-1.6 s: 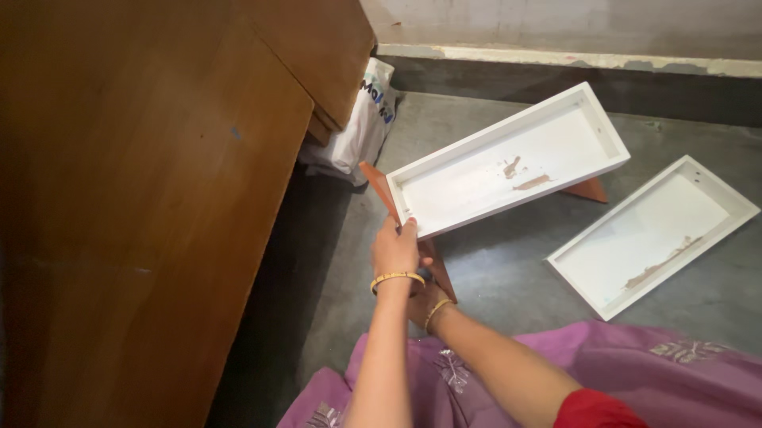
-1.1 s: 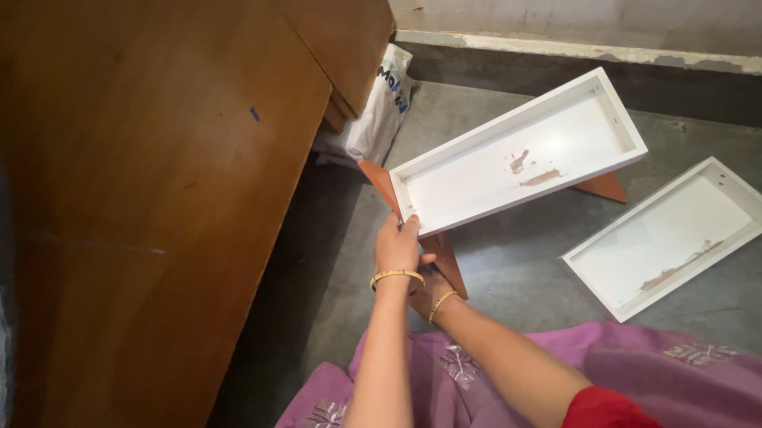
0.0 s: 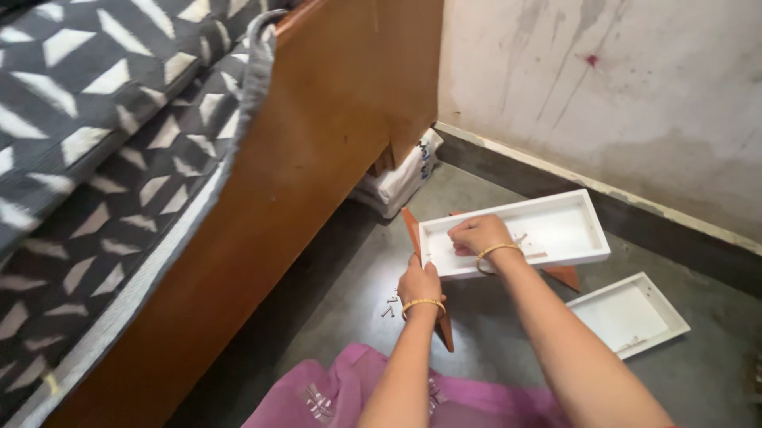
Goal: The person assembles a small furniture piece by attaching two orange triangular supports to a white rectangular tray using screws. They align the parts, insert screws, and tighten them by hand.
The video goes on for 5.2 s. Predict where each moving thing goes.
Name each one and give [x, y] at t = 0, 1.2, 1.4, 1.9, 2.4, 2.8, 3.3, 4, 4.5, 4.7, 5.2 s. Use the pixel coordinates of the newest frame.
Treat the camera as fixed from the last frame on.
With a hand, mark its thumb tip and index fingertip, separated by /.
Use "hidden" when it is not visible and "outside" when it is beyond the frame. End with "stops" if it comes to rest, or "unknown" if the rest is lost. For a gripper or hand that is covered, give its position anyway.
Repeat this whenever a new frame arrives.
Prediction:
white rectangular tray: [519, 234] [522, 254] stops
right hand: [451, 235]/[450, 237] [439, 259]/[436, 257] [439, 261]/[438, 259] [440, 261]/[440, 257] [442, 253]/[442, 255] [445, 261]/[445, 255] stops

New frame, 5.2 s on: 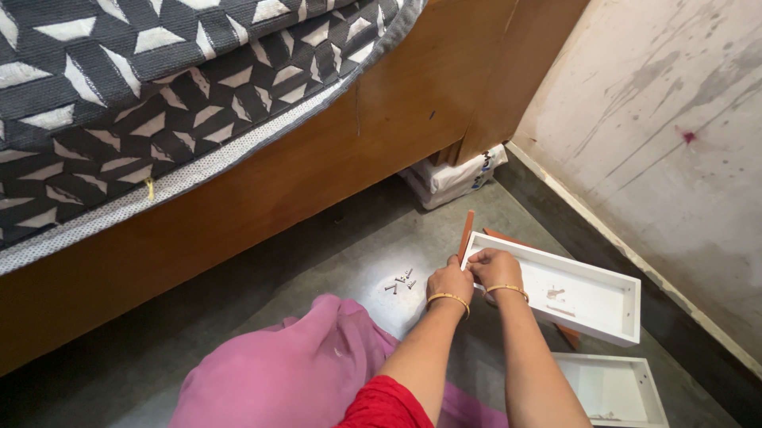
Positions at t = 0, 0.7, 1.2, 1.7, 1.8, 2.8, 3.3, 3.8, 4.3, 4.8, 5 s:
white rectangular tray: [551, 287] [552, 286] [552, 287] [553, 288] [552, 289] [550, 287] [530, 274] [562, 272] [548, 262] [550, 245] [557, 233]
orange triangular support: [464, 244] [464, 245] [463, 245] [465, 245] [464, 245] [462, 245] [443, 264] [484, 228] [465, 259] [478, 256] [495, 253]
orange triangular support: [567, 334] [567, 334] [567, 334] [567, 334] [567, 334] [567, 334] [567, 334] [567, 334] [567, 334] [574, 316] [592, 303]
left hand: [467, 268]/[456, 264] [467, 268]/[455, 263] [467, 270]/[455, 264] [468, 268]/[455, 264] [468, 269]/[455, 265] [465, 270]/[452, 263] [445, 261]/[436, 254] [489, 241]/[477, 226] [572, 290]/[564, 298] [576, 267]/[570, 273] [580, 252]/[576, 260]
right hand: [471, 266]/[472, 263] [470, 266]/[471, 262] [475, 256]/[477, 268] [474, 263]/[473, 268] [473, 262]/[475, 269] [474, 259]/[475, 261] [610, 272]/[621, 276] [630, 295]/[626, 293] [616, 282]/[610, 280] [603, 302]/[609, 300] [563, 306]/[564, 302]

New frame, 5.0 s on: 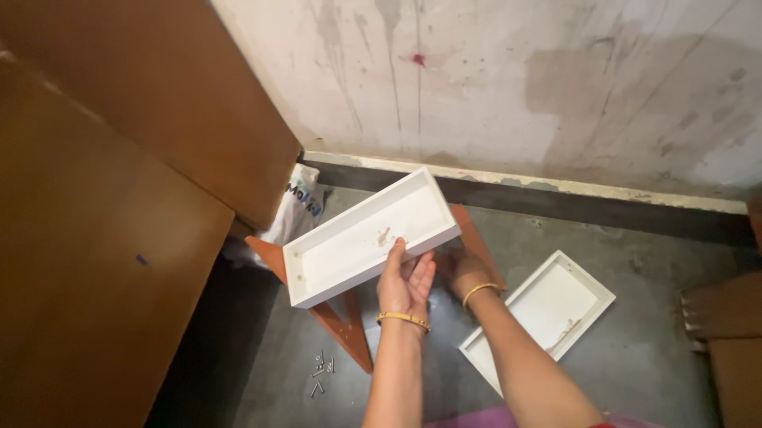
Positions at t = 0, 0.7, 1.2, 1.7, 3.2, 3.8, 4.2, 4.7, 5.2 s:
white rectangular tray: [370, 238] [365, 229] [344, 242] [362, 259] [375, 260] [361, 270] [347, 270] [335, 299] [303, 352]
orange triangular support: [327, 313] [322, 300] [297, 319] [308, 327] [299, 304] [286, 316] [283, 337] [335, 368] [376, 389]
orange triangular support: [469, 238] [466, 234] [470, 235] [460, 253] [460, 266] [450, 279] [446, 256] [407, 230] [374, 296]
left hand: [399, 243]/[408, 242] [389, 232]/[401, 235] [366, 247]/[382, 248] [395, 270]/[405, 266] [405, 284]/[404, 284] [392, 295]/[384, 302] [409, 275]/[419, 276] [361, 243]/[377, 231] [302, 272]/[322, 263]
right hand: [447, 265]/[447, 256] [437, 272]/[446, 255] [462, 269]/[467, 244] [457, 266]/[463, 240] [450, 268]/[459, 255] [446, 267]/[464, 264] [432, 244]/[452, 239] [382, 225]/[396, 216] [322, 303]/[310, 266]

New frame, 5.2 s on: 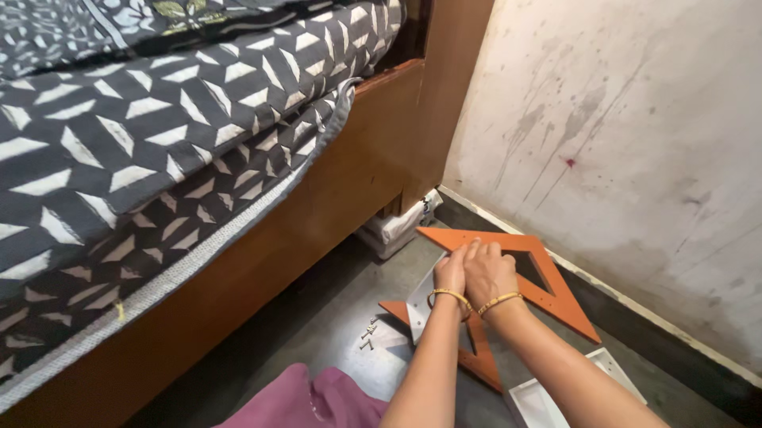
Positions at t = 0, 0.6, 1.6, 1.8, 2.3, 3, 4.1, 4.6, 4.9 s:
white rectangular tray: [426, 300] [467, 304] [455, 318] [459, 301] stops
orange triangular support: [467, 351] [473, 338] [491, 346] [495, 318] [498, 325] [493, 317] [474, 335] stops
left hand: [462, 246]/[472, 249] [460, 258]/[464, 258] [461, 263]/[463, 271] [457, 265]/[457, 270] [461, 263]/[461, 270] [461, 260]/[461, 272] [460, 259]/[446, 246] [462, 259]/[453, 250] [461, 258]/[453, 250]
right hand: [474, 266]/[479, 240] [479, 291]/[484, 252] [478, 301]/[476, 302] [433, 362]/[429, 367] [376, 352]/[376, 347] [380, 352]/[378, 347] [477, 266]/[472, 262] [481, 255]/[481, 247] [476, 258]/[476, 248]

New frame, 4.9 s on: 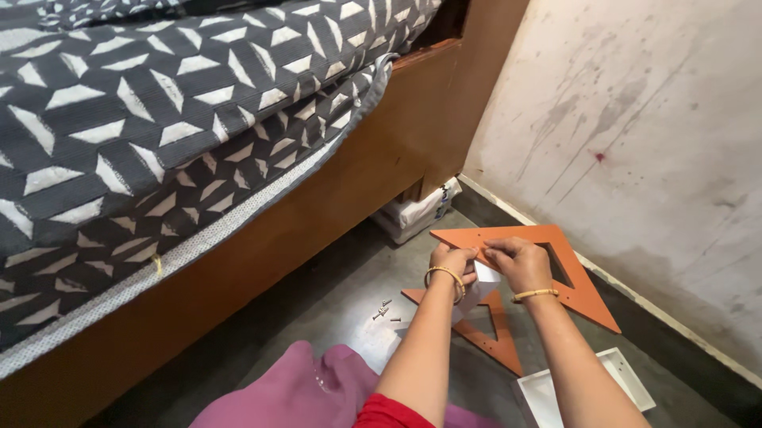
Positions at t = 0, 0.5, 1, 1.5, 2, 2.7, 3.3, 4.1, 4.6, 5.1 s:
white rectangular tray: [474, 290] [471, 289] [434, 300] [475, 281] [468, 277] [472, 284] [473, 287] [468, 291] [451, 283] [469, 286]
orange triangular support: [536, 264] [531, 262] [536, 268] [533, 266] [486, 260] [486, 243] [512, 255] [506, 255] [500, 256] [521, 248]
left hand: [474, 251]/[466, 242] [471, 245]/[472, 252] [472, 245]/[474, 263] [476, 247]/[480, 263] [472, 254]/[475, 256] [476, 256]/[478, 262] [474, 258]/[479, 259] [485, 263]/[487, 262] [482, 264]/[482, 255] [474, 247]/[475, 260]
right hand: [490, 252]/[490, 242] [485, 255]/[481, 246] [480, 248]/[481, 245] [482, 250]/[486, 247] [495, 247]/[495, 241] [481, 251]/[483, 245] [471, 253]/[473, 249] [475, 253]/[469, 248] [484, 268]/[478, 251] [484, 267]/[473, 252]

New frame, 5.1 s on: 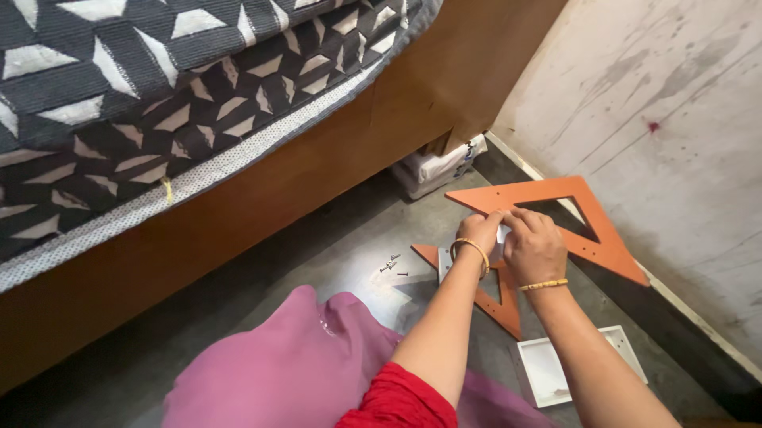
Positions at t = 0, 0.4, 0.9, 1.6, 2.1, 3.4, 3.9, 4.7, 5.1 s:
white rectangular tray: [491, 251] [487, 256] [489, 249] [486, 233] [495, 243] [480, 249] [478, 254] [453, 246] [456, 250]
orange triangular support: [487, 297] [486, 298] [482, 283] [477, 254] [487, 270] [472, 285] [471, 287] [481, 292] [488, 294]
orange triangular support: [557, 218] [557, 225] [556, 225] [545, 203] [559, 216] [553, 222] [556, 221] stops
left hand: [503, 210]/[500, 225] [504, 211]/[503, 221] [508, 218]/[501, 222] [502, 208]/[499, 211] [509, 212]/[509, 210] [500, 209]/[500, 207] [503, 214]/[490, 200] [503, 211]/[485, 194] [508, 211]/[488, 199]
right hand: [515, 232]/[506, 215] [514, 233]/[511, 218] [421, 292]/[418, 279] [389, 268]/[386, 265] [409, 282]/[406, 275] [497, 188]/[501, 182] [502, 190]/[506, 185] [504, 198]/[499, 184] [504, 197]/[503, 188]

